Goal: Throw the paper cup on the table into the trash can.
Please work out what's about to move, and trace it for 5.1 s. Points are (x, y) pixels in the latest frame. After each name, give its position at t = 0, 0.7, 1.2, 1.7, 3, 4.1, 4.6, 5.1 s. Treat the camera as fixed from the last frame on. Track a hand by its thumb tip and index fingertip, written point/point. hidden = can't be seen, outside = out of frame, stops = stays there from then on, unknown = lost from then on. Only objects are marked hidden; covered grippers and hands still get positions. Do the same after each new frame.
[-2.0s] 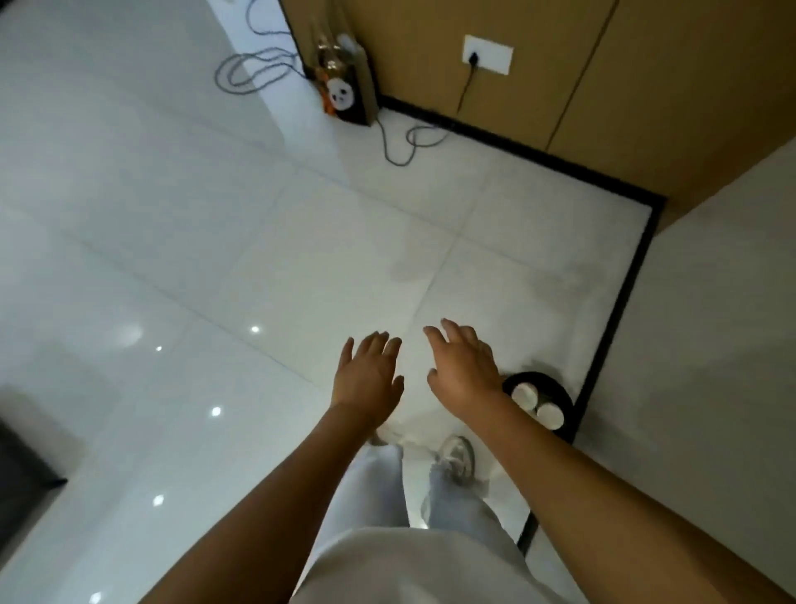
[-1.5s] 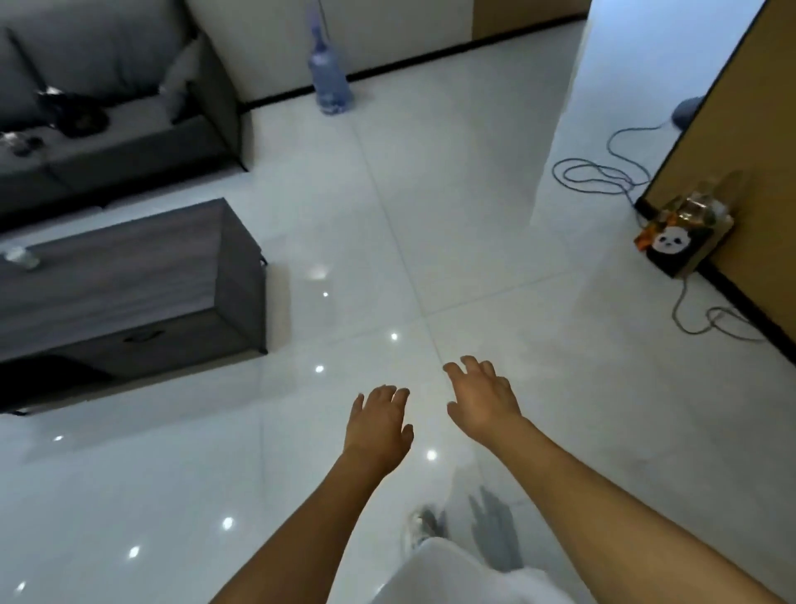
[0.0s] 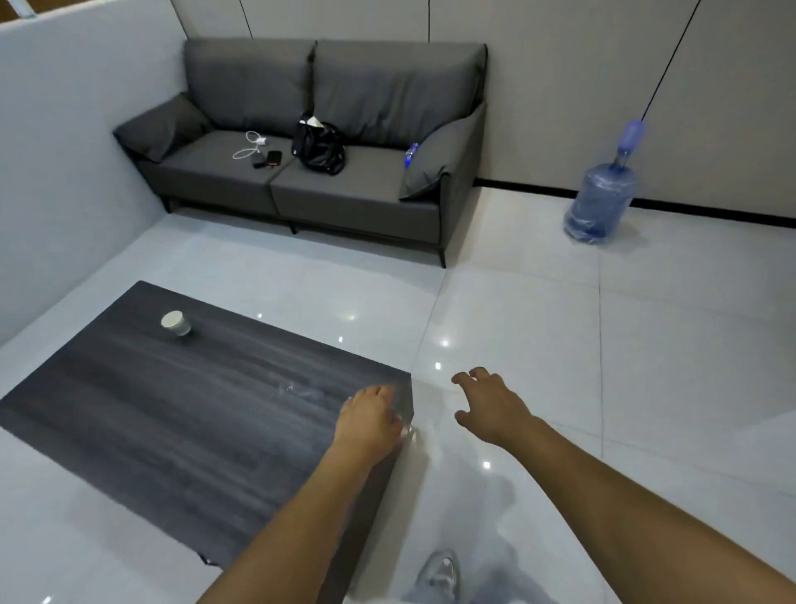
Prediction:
white paper cup: (175, 324) (175, 324) (175, 324) (175, 324) (175, 324) (144, 313) (209, 282) (369, 263)
left hand: (395, 413)/(390, 392) (403, 221)/(392, 213) (324, 176)/(311, 174) (250, 179)/(235, 183) (162, 302)/(157, 318) (194, 306)/(195, 322) (252, 250)/(260, 266) (413, 227)/(426, 242)
right hand: (460, 409)/(455, 374) (438, 204)/(428, 194) (354, 164)/(342, 158) (277, 160)/(262, 159) (161, 278)/(143, 292) (147, 303)/(139, 319) (205, 275)/(208, 290) (365, 259)/(373, 271)

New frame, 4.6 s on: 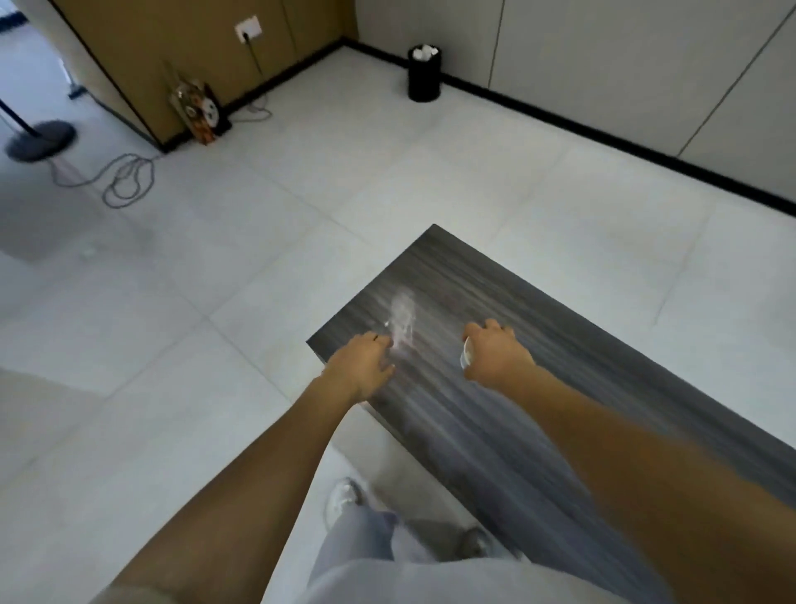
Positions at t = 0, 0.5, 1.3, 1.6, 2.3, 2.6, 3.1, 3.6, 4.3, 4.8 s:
white paper cup: (470, 352) (254, 276) (259, 111) (271, 67) outside outside outside outside outside (419, 47)
left hand: (395, 362)/(391, 337) (171, 278)/(178, 260) (220, 111)/(227, 107) (238, 59)/(246, 58) outside outside outside outside outside (407, 30)/(412, 33)
right hand: (475, 363)/(470, 338) (256, 284)/(258, 266) (262, 116)/(263, 106) (273, 71)/(275, 63) outside outside outside outside outside (416, 45)/(425, 47)

